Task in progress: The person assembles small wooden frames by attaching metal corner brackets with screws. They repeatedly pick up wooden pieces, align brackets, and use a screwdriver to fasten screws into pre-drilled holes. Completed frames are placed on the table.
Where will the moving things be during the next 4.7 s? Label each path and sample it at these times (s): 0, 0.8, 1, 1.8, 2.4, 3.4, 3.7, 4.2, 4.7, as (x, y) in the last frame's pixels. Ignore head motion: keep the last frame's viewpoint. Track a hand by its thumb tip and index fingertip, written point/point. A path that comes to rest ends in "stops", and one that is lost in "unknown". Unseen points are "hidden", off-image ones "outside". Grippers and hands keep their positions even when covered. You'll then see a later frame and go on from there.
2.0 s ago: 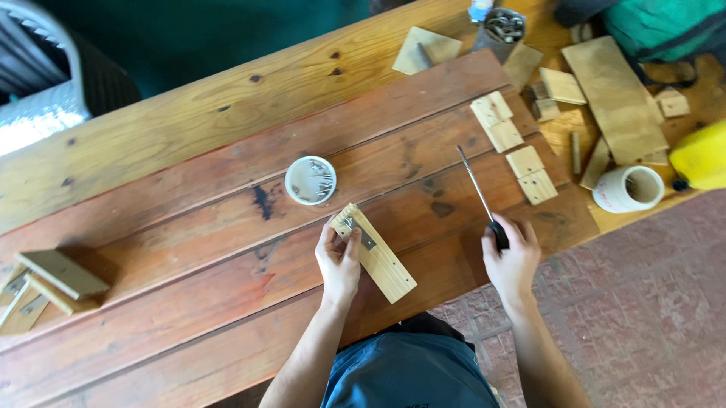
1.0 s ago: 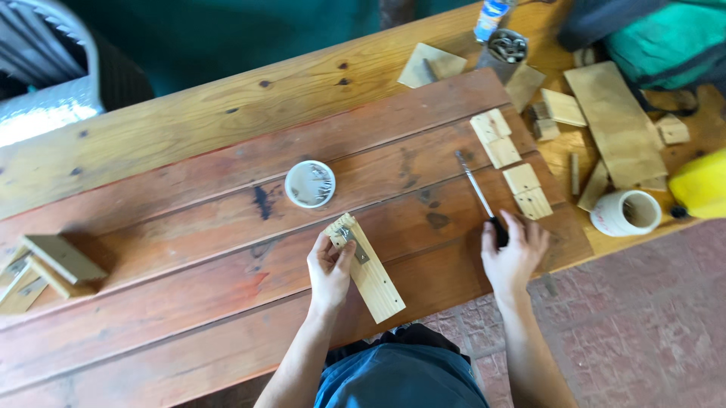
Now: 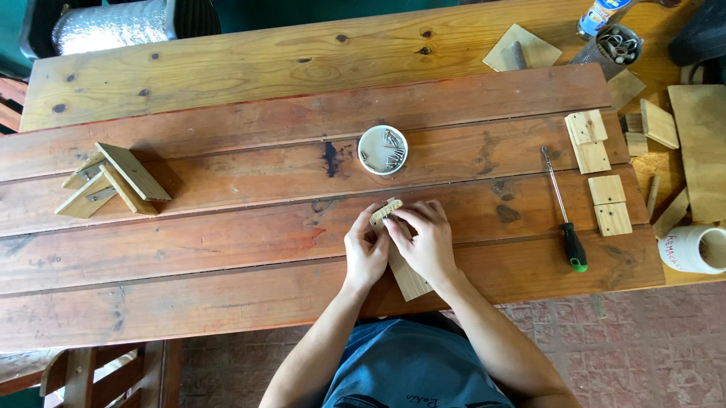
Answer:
long wooden plank with holes: (405, 263) (402, 254) (403, 254) (402, 262) (402, 258) (442, 243) (459, 248) (509, 250) (503, 252)
small wooden block: (386, 211) (380, 208) (382, 208) (392, 211) (471, 200) (500, 227) (521, 227) (634, 260) (627, 264)
metal corner bracket: (390, 225) (390, 226) (391, 227) (397, 232) (399, 230) (435, 222) (455, 226) (505, 228) (500, 231)
small metal screw: hidden (409, 189) (397, 169) hidden hidden hidden hidden hidden hidden
left hand: (383, 225)/(383, 201) (382, 224)/(378, 203) (384, 222)/(381, 201) (391, 226)/(388, 202) (399, 228)/(390, 200) (431, 221)/(412, 184) (454, 223)/(440, 189) (508, 226)/(502, 206) (499, 229)/(493, 200)
right hand: (389, 218)/(392, 216) (409, 197)/(411, 202) (402, 170)/(404, 171) (403, 212)/(401, 200) (484, 213)/(496, 194) (491, 242)/(513, 236) (515, 246)/(546, 230) (621, 274)/(665, 267) (613, 279)/(654, 272)

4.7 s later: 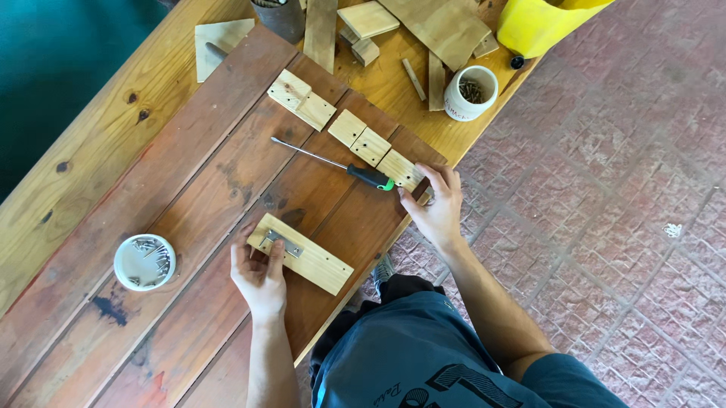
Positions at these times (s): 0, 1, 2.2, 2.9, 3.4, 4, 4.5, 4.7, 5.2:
screwdriver with black and green handle: (337, 164) (337, 164) (335, 169) (294, 287) (283, 296) (278, 301) (278, 301) (278, 303) (293, 297)
long wooden plank with holes: (301, 255) (303, 257) (260, 296) (216, 328) (209, 332) (209, 334) (212, 333) (211, 332) (206, 331)
small wooden block: (400, 171) (364, 143) stops
metal corner bracket: (282, 243) (285, 245) (240, 279) (201, 308) (194, 307) (199, 297) (206, 297) stops
left hand: (278, 242)/(252, 226) (281, 244)/(257, 228) (240, 282)/(208, 268) (201, 310)/(159, 298) (209, 318)/(151, 303) (205, 322)/(179, 302) (212, 321)/(189, 301) (214, 321)/(190, 299) (215, 326)/(197, 300)
right hand: (402, 191)/(416, 165) (365, 162)/(381, 153) (346, 197)/(343, 174) (314, 307)/(307, 293) (302, 310)/(293, 301) (295, 312)/(283, 307) (294, 311)/(282, 309) (294, 314)/(282, 311) (312, 315)/(309, 301)

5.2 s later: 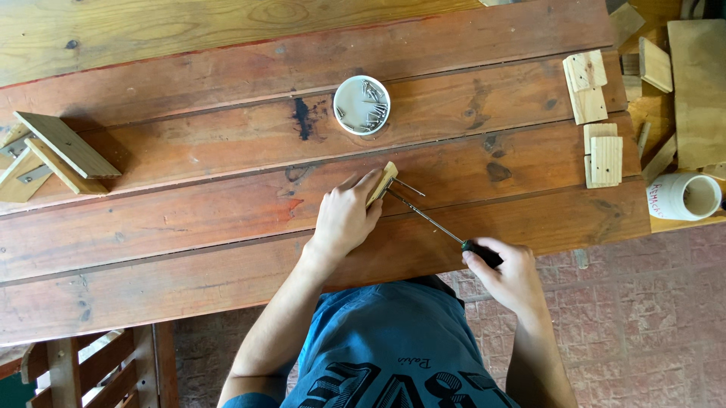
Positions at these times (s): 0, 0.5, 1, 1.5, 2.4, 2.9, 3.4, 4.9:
screwdriver with black and green handle: (446, 232) (435, 238) (430, 235) (433, 233) (433, 234) (442, 238) (432, 240) (433, 233)
left hand: (379, 202)/(384, 170) (368, 202)/(369, 172) (365, 199)/(362, 177) stops
right hand: (464, 260)/(468, 248) (457, 260)/(451, 256) (452, 261)/(446, 261) (455, 253)/(447, 265) (451, 261)/(454, 256) (460, 255)/(454, 247) (453, 259)/(444, 259) (444, 259)/(452, 256)

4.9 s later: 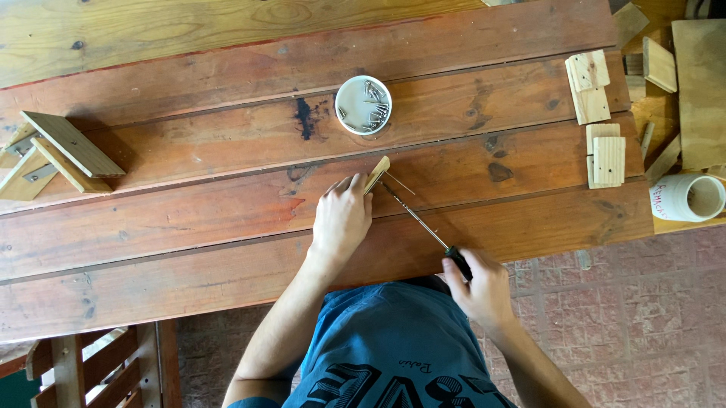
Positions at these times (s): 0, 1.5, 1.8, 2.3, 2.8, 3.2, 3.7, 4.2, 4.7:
right hand: (443, 259)/(451, 256) (452, 273)/(447, 275) (455, 256)/(458, 252) (455, 257)/(460, 246) (450, 258)/(450, 271) (440, 252)/(444, 243) (444, 250)/(457, 253) (456, 250)/(449, 243) (454, 247)/(466, 240)

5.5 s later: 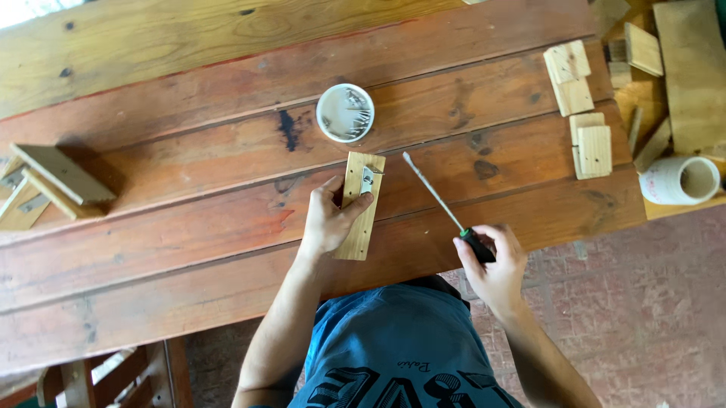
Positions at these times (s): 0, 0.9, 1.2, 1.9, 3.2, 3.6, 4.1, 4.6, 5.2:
screwdriver with black and green handle: (449, 213) (542, 165) (546, 162) (554, 167) stops
long wooden plank with holes: (358, 206) (446, 202) (447, 201) (389, 204) (351, 206) (356, 212) (370, 223) (378, 220) (374, 226)
metal corner bracket: (369, 178) (458, 177) (459, 176) (402, 176) (361, 173) (374, 183) (401, 200) (422, 194) (377, 167)
small metal screw: (368, 181) (461, 178) (444, 178) (403, 179) (357, 120) hidden hidden hidden hidden
left hand: (373, 194)/(363, 193) (467, 193)/(458, 187) (469, 195)/(459, 188) (401, 193)/(395, 185) (364, 194)/(355, 185) (370, 203)/(362, 193) (397, 223)/(381, 180) (385, 239)/(382, 196) (355, 193)/(356, 190)
right hand: (458, 238)/(473, 230) (539, 188)/(556, 186) (541, 188)/(562, 185) (402, 186)/(413, 178) (359, 125)/(363, 121) (390, 171)/(386, 164) (419, 195)/(417, 193) (456, 190)/(454, 187) (407, 181)/(405, 179)

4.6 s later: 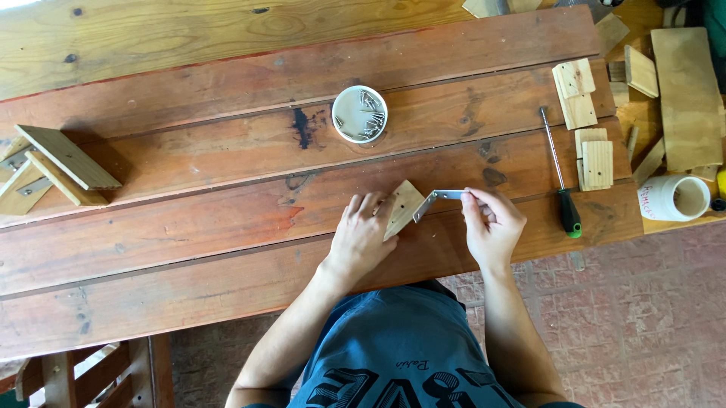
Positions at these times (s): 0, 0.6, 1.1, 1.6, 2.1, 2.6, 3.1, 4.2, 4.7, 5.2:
long wooden plank with holes: (387, 221) (385, 226) (385, 226) (388, 228) (404, 229) (497, 222) (557, 214) (608, 151) stops
metal corner bracket: (434, 196) (390, 167) (376, 157) stops
left hand: (393, 240)/(392, 197) (368, 192)/(369, 190) (358, 185)/(357, 179) (359, 222)/(344, 207) (379, 259)/(365, 225) (463, 222)/(454, 195) (531, 202)/(531, 178) (583, 135)/(601, 107) (540, 164)/(543, 151) (427, 210)/(425, 202)
right hand: (468, 194)/(467, 191) (419, 183)/(419, 181) (409, 167)/(407, 168) (413, 204)/(416, 188) (436, 235)/(438, 206) (524, 253)/(547, 235) (554, 253)/(587, 238) (590, 187)/(630, 173) (605, 190)/(654, 166) (567, 192)/(567, 190)

